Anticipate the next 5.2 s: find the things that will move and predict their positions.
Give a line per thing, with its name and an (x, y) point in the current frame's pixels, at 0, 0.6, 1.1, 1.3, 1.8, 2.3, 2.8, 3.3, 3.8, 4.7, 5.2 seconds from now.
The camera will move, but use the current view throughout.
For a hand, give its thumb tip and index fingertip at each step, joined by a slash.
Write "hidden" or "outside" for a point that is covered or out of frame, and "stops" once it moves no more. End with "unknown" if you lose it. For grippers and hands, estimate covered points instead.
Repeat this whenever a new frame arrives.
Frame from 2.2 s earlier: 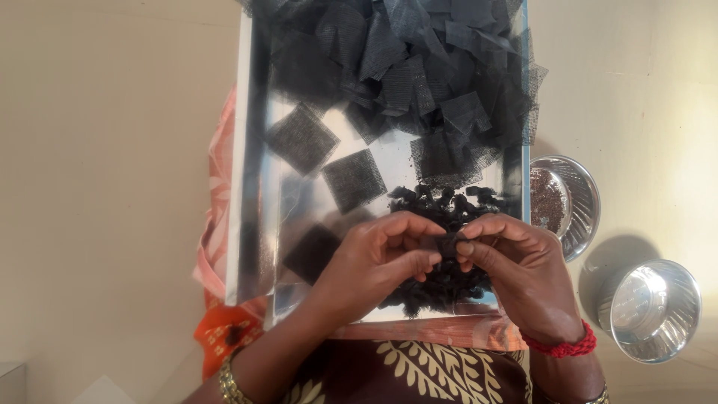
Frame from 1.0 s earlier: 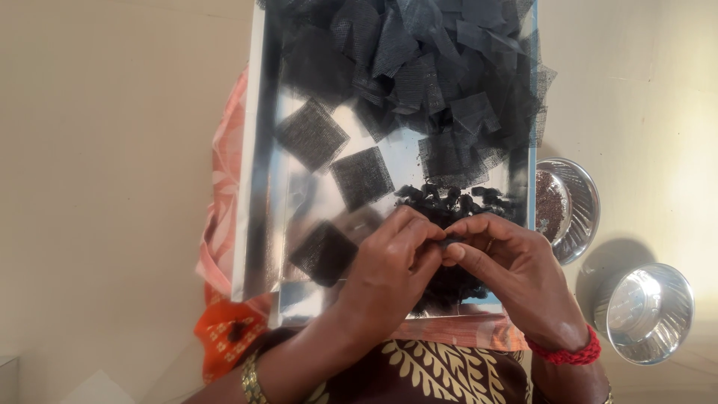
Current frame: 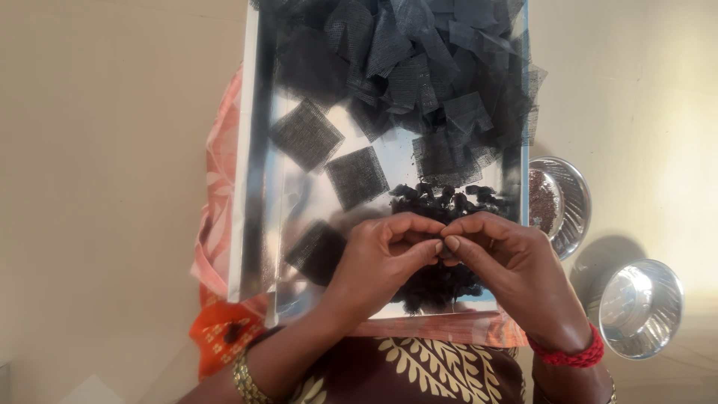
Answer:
black mesh pouch: (444, 246) (435, 235) (445, 235) (447, 235) (437, 240) (450, 244) (445, 245) (439, 251) (429, 242) (432, 245) (451, 261)
left hand: (437, 247)/(444, 234) (427, 234)/(432, 229) (436, 245)/(444, 230) (440, 249)/(443, 231) (431, 237)/(437, 233) (440, 252)/(447, 246) (435, 252)/(438, 247) (435, 256)/(439, 249) (426, 246)/(424, 222) (430, 249)/(423, 235) (443, 268)/(438, 254)
right hand: (457, 243)/(444, 232) (439, 254)/(428, 229) (457, 236)/(450, 225) (462, 235)/(453, 225) (443, 267)/(437, 229) (459, 246)/(465, 243) (453, 246)/(454, 263) (471, 272)/(436, 247) (464, 243)/(470, 201) (483, 232)/(489, 192) (454, 274)/(441, 240)

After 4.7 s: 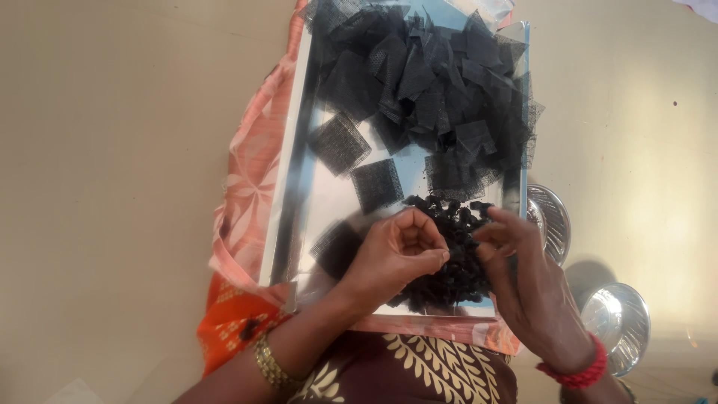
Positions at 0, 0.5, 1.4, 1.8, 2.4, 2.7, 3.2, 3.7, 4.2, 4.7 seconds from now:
black mesh pouch: (445, 254) (465, 269) hidden hidden hidden hidden hidden hidden hidden hidden
black mesh square: hidden hidden (462, 167) (456, 215) (453, 220) (457, 231) (449, 247) (447, 249) (448, 247) (439, 248)
left hand: (444, 257)/(437, 244) (457, 275)/(453, 261) (447, 279)/(458, 255) (442, 229)/(432, 193) (446, 221)/(441, 220) (450, 226)/(447, 224) (445, 240)/(453, 237) (442, 239)/(453, 236) (440, 237)/(453, 237) (434, 240)/(453, 238)
right hand: (492, 243)/(497, 207) (466, 282)/(456, 249) (452, 178)/(472, 157) (480, 218)/(493, 190) (471, 223)/(482, 175) (487, 215)/(494, 179) (505, 249)/(506, 238) (501, 246)/(504, 239) (525, 242)/(515, 230) (470, 253)/(455, 235)

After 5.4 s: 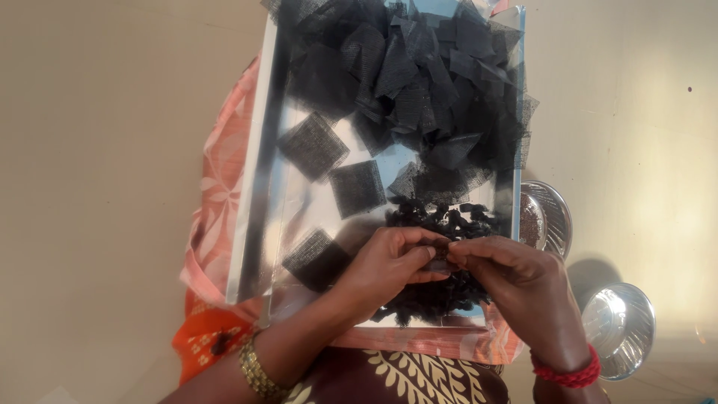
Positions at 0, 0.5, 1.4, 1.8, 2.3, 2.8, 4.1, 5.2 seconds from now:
black mesh square: (439, 257) (439, 258) (447, 259) (442, 260) (437, 261) (446, 260) (457, 266) (471, 285)
left hand: (434, 250)/(451, 250) (434, 250)/(451, 246) (435, 248)/(452, 247) (430, 249)/(438, 249) (434, 255)/(437, 251) (440, 263)/(438, 253) (449, 271)/(454, 256) (459, 284)/(464, 273)
right hand: (470, 262)/(460, 244) (472, 266)/(459, 248) (454, 292)/(451, 251) (464, 272)/(456, 256) (451, 278)/(445, 262) (457, 272)/(456, 255) (469, 274)/(462, 261) (481, 289)/(471, 275)

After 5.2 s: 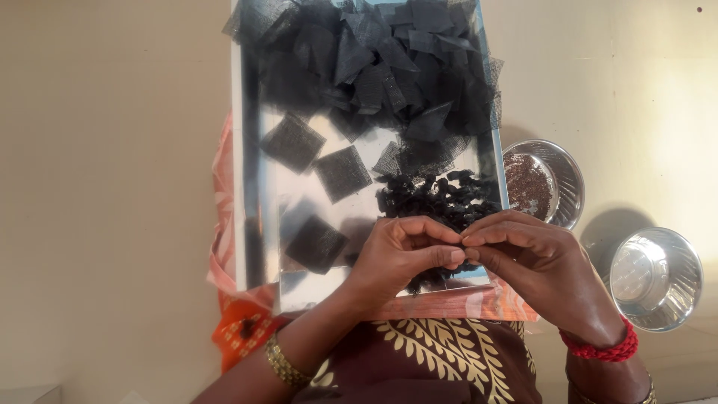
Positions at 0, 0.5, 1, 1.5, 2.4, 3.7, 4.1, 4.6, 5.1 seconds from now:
black mesh square: (467, 252) (455, 247) (467, 255) (458, 271) (452, 268) (475, 265) (459, 261) (470, 260) hidden
left hand: (454, 253)/(460, 243) (448, 246)/(451, 239) (459, 265)/(459, 252) (452, 274)/(454, 264) (448, 268)/(449, 259) (471, 275)/(471, 271) (451, 266)/(447, 252) (465, 273)/(461, 271) (444, 264)/(448, 248)
right hand: (477, 255)/(466, 243) (465, 253)/(460, 240) (474, 253)/(467, 245) (480, 284)/(465, 264) (468, 296)/(449, 230) (487, 260)/(479, 228) (464, 272)/(466, 220) (471, 261)/(463, 232) (405, 185)/(395, 166)

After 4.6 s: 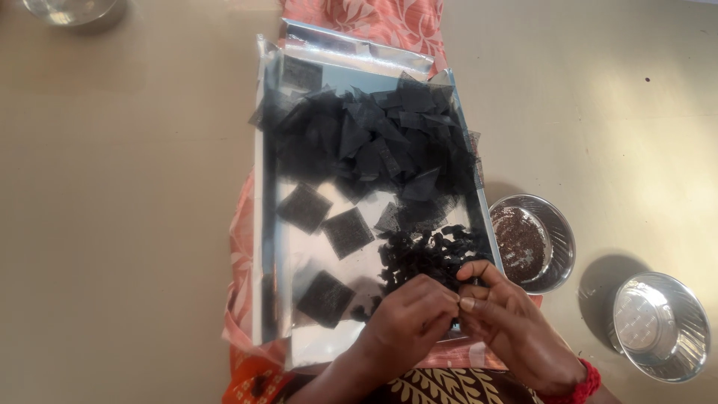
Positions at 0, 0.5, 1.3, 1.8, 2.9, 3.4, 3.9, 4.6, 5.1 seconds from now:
black mesh square: hidden hidden hidden (385, 153) (412, 242) (416, 241) (418, 249) (435, 263) (437, 266)
left hand: (455, 316)/(451, 313) (437, 309)/(439, 294) (430, 285)/(431, 276) (420, 280)/(425, 271) (399, 249)/(406, 242) (404, 251)/(410, 244) (402, 249)/(403, 232) (425, 259)/(431, 258) (426, 259)/(437, 256)
right hand: (461, 304)/(452, 278) (394, 238)/(384, 222) (373, 186)/(375, 170) (388, 166)/(392, 147) (421, 251)/(403, 256) (435, 241)/(419, 234) (430, 245)/(429, 230) (544, 215)/(541, 203) (498, 242)/(492, 230)

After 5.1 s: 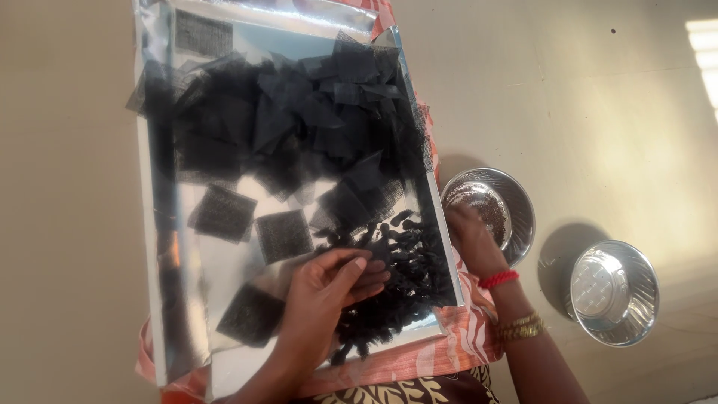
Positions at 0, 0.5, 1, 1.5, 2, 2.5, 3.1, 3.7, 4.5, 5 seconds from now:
left hand: (359, 261)/(374, 255) (360, 262)/(373, 253) (359, 265)/(374, 255) (360, 261)/(374, 250) (353, 274)/(373, 251) (355, 275)/(376, 255) (356, 273)/(378, 255) (356, 274)/(376, 257) (360, 277)/(379, 259) (362, 284)/(372, 272)
right hand: (449, 227)/(444, 214) (460, 246)/(452, 239) (478, 245)/(476, 236) (470, 242)/(461, 232) (385, 269)/(374, 258) (386, 270)/(374, 258) (442, 247)/(429, 236) (500, 215)/(501, 209) (400, 299)/(382, 270) (387, 292)/(376, 280)

